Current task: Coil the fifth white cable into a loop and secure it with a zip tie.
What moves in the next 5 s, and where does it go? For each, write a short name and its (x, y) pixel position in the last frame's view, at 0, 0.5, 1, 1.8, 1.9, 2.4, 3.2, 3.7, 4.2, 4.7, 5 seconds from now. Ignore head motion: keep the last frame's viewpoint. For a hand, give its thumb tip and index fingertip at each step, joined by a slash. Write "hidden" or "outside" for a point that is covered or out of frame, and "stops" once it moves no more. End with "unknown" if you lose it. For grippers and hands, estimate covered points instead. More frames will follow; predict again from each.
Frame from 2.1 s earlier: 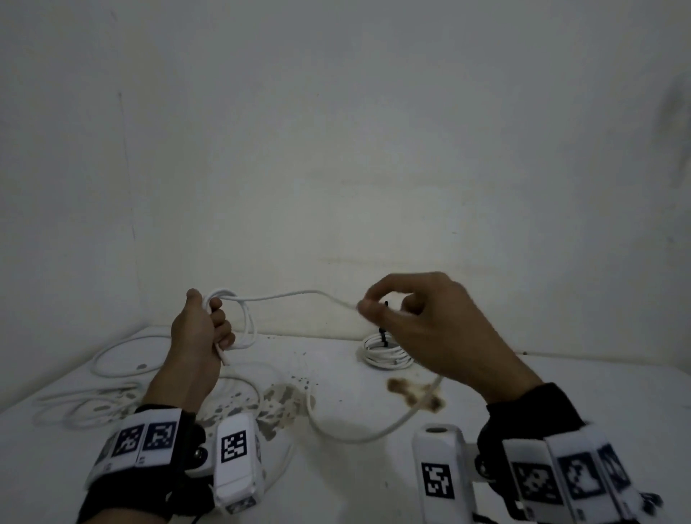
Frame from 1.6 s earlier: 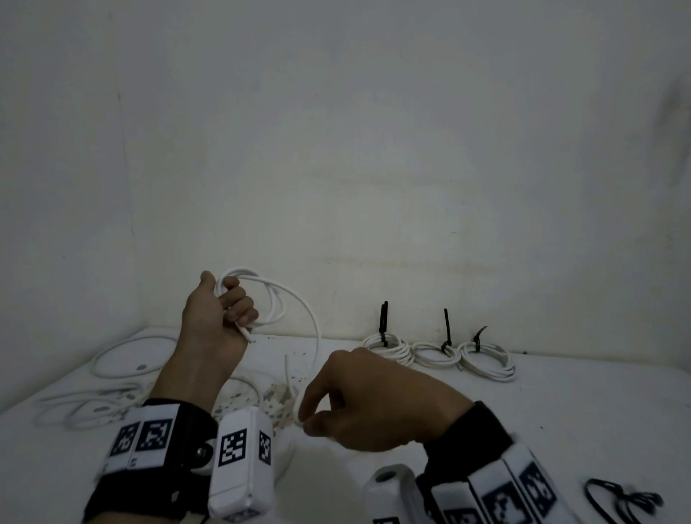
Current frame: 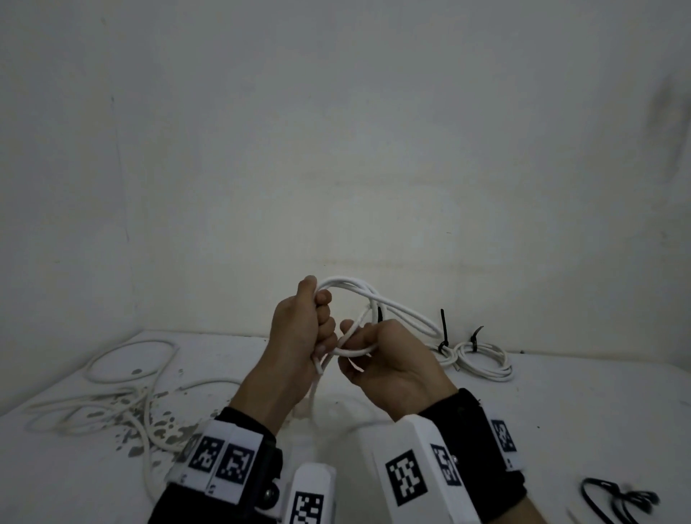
white cable: (351, 313) (335, 311) (254, 310) (226, 333) (237, 331) (222, 324) (345, 359) (348, 370) (335, 357) (321, 354) (333, 356)
left hand: (313, 282)/(321, 306) (294, 284)/(307, 305) (219, 312)/(214, 318) (194, 334)/(185, 339) (189, 327)/(192, 332) (196, 302)/(201, 306) (296, 274)/(350, 345) (357, 316)/(349, 346) (315, 292)/(311, 330) (299, 296)/(307, 332) (314, 296)/(322, 330)
right hand: (350, 351)/(346, 333) (341, 331)/(343, 328) (366, 318)/(362, 353) (378, 307)/(381, 337) (404, 250)/(372, 268) (303, 346)/(308, 367) (380, 254)/(363, 252) (416, 271)/(401, 271) (421, 301)/(405, 294) (410, 300)/(385, 291) (350, 319)/(350, 317)

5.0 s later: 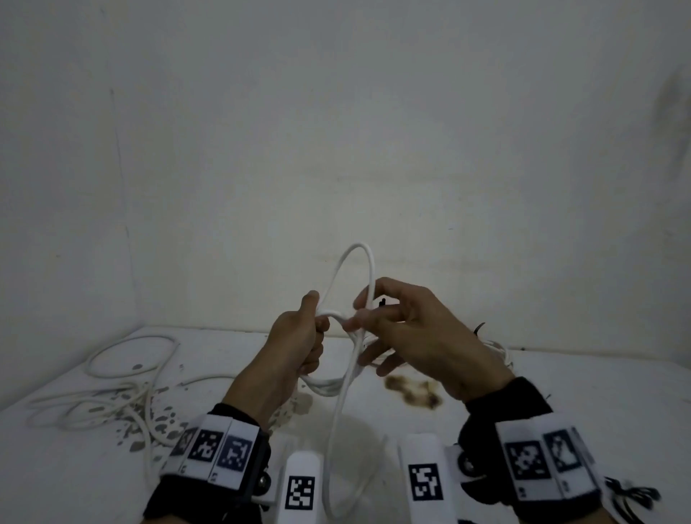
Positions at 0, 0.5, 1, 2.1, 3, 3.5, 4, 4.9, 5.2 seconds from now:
white cable: (335, 351) (345, 348) (349, 345) (273, 339) (253, 318) (255, 319) (314, 346) (340, 349) (321, 330)
left hand: (316, 291)/(323, 326) (328, 283)/(320, 325) (331, 276)/(316, 321) (261, 292)/(248, 323) (215, 296)/(222, 308) (225, 291)/(230, 305) (317, 304)/(325, 330) (338, 291)/(334, 330) (300, 280)/(294, 314)
right hand: (353, 315)/(352, 313) (342, 333)/(356, 322) (359, 327)/(361, 343) (405, 281)/(413, 301) (427, 347)/(439, 364) (342, 339)/(335, 343) (359, 296)/(358, 301) (384, 294)/(418, 323) (418, 314)/(448, 347)

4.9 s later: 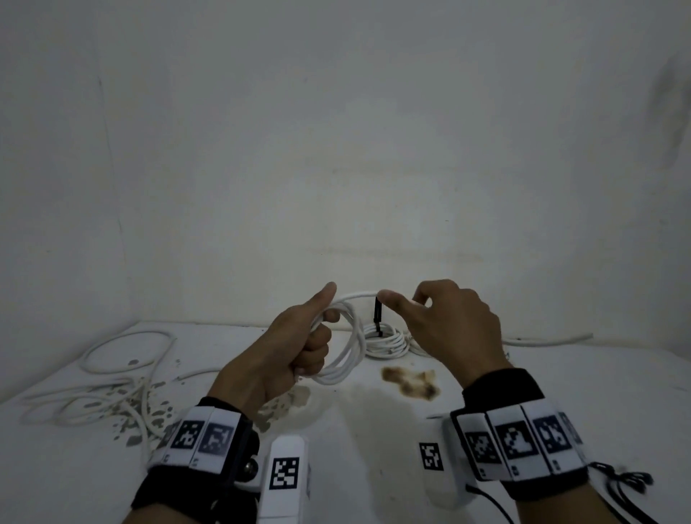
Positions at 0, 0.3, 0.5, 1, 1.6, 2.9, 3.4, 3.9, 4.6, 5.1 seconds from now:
white cable: (337, 340) (317, 323) (320, 320) (320, 311) (330, 303) (265, 300) (274, 295) (307, 310) (352, 373) (353, 342)
left hand: (335, 283)/(331, 321) (295, 273)/(290, 306) (287, 270)/(287, 304) (287, 269)/(291, 303) (292, 263)/(295, 299) (233, 268)/(225, 301) (222, 263)/(241, 292) (282, 255)/(332, 299) (319, 265)/(342, 348) (323, 282)/(361, 325)
right hand: (381, 285)/(415, 314) (415, 305)/(445, 338) (420, 299)/(416, 331) (354, 300)/(353, 293) (347, 311)/(358, 316) (366, 364)/(363, 365) (323, 339)/(333, 313) (300, 320)/(308, 337) (333, 315)/(339, 326) (364, 281)/(375, 300)

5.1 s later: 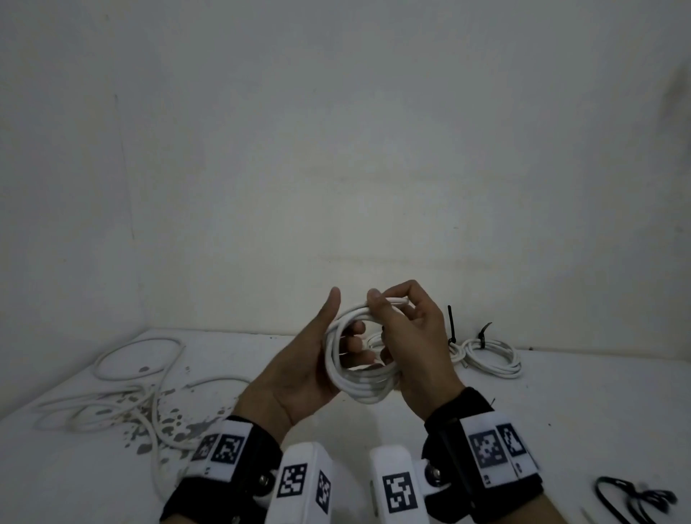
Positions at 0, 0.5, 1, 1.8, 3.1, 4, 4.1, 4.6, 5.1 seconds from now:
white cable: (363, 352) (373, 368) (380, 330) (380, 330) (347, 339) (368, 342) (368, 358) (374, 387) (434, 408)
left hand: (333, 291)/(371, 335) (334, 278)/(370, 351) (340, 284)/(402, 305) (340, 271)/(351, 312) (326, 276)/(349, 323) (340, 302)/(365, 323) (336, 316)/(367, 337) (366, 318)/(362, 364) (421, 335)/(429, 382)
right hand: (374, 290)/(385, 309) (393, 324)/(384, 345) (410, 291)/(404, 310) (406, 285)/(385, 291) (370, 290)/(347, 298) (389, 309)/(381, 305) (386, 318)/(378, 315) (378, 340)/(366, 346) (549, 420)/(593, 458)

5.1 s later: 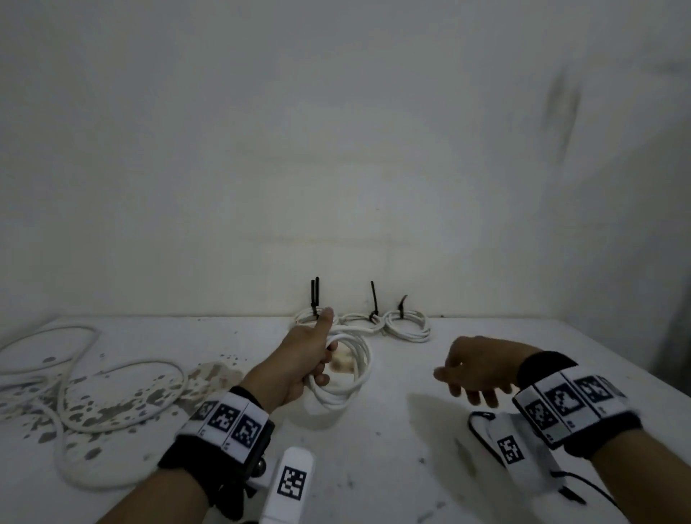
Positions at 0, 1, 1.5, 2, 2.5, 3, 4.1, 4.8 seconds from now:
white cable: (340, 370) (444, 391) (417, 391) (329, 385) (262, 363) (257, 344) (262, 344) (262, 340)
black zip tie: hidden (529, 453) (439, 360) (329, 336) (260, 318) (271, 291) (282, 302) (280, 301)
left hand: (332, 307)/(337, 348) (434, 336)/(435, 370) (415, 333)/(409, 365) (328, 318)/(321, 356) (262, 305)/(262, 322) (253, 290)/(258, 302) (268, 294)/(277, 293) (272, 294)/(278, 294)
right hand: (433, 371)/(462, 397) (517, 444)/(524, 448) (439, 356)/(453, 355) (332, 348)/(331, 349) (264, 337)/(262, 334) (258, 311)/(264, 317) (285, 289)/(281, 283) (283, 288)/(278, 277)

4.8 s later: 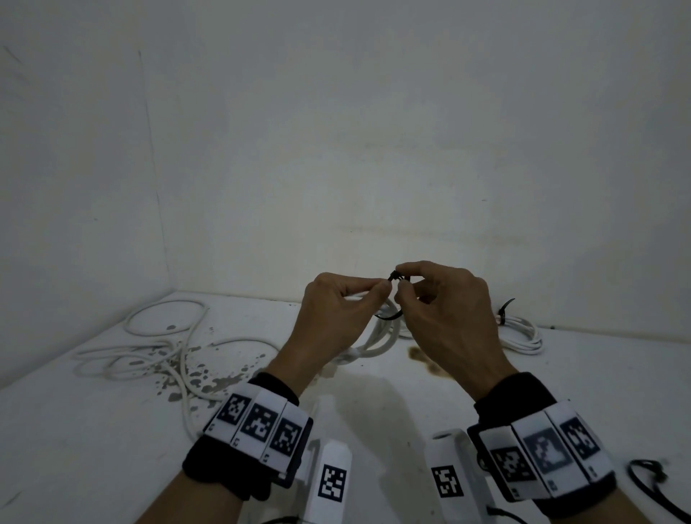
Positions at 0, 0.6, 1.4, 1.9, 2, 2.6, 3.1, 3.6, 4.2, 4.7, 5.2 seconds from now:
white cable: (374, 332) (375, 331) (373, 340) (382, 333) (377, 334) (394, 346) (380, 326) (393, 298) (404, 305) (444, 308) (435, 331)
black zip tie: (395, 292) (394, 302) (397, 317) (403, 292) (390, 295) (415, 297) (381, 290) (404, 259) (421, 276) (475, 282) (461, 297)
left hand: (387, 283)/(390, 284) (388, 286)/(396, 287) (394, 291)/(405, 299) (383, 276)/(389, 293) (374, 273)/(380, 294) (385, 284)/(385, 324) (361, 256)/(373, 293) (344, 249)/(388, 277) (358, 241)/(393, 283) (397, 268)/(435, 307) (412, 250)/(468, 309)
right hand: (401, 278)/(394, 265) (396, 287)/(391, 277) (401, 288)/(397, 295) (414, 271)/(420, 285) (405, 275)/(414, 290) (433, 250)/(442, 272) (416, 267)/(382, 297) (442, 256)/(408, 280) (457, 255)/(410, 282) (489, 257)/(460, 289) (484, 253)/(452, 308)

